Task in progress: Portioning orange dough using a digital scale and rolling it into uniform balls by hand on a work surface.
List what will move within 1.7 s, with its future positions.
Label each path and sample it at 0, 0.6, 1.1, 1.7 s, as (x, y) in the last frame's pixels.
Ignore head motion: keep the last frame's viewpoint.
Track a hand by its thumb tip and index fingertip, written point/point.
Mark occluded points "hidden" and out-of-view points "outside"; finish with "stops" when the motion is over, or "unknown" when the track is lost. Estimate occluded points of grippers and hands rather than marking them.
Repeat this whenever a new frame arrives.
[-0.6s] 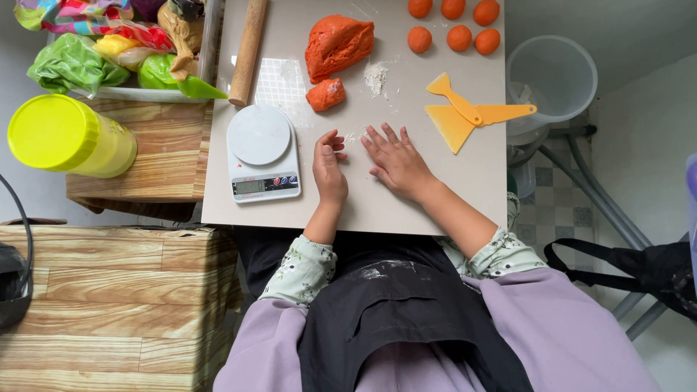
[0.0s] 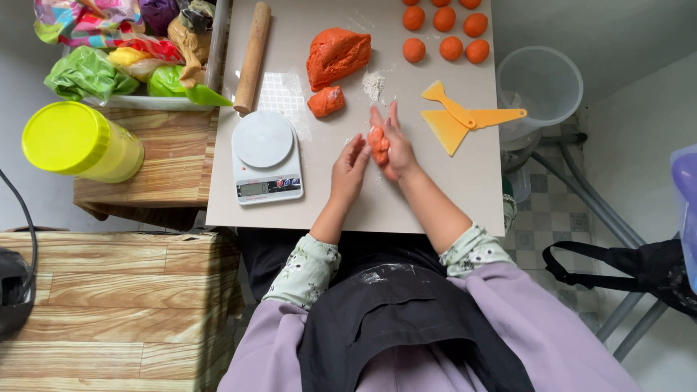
small flattened piece of orange dough: (380, 149) (382, 158) (398, 151) (398, 150)
left hand: (367, 150)/(360, 136) (388, 151)/(380, 152) (403, 161)/(377, 127) (370, 162)/(357, 135)
right hand: (386, 121)/(395, 104) (385, 150)/(388, 148) (408, 155)/(410, 146) (381, 101)/(380, 83)

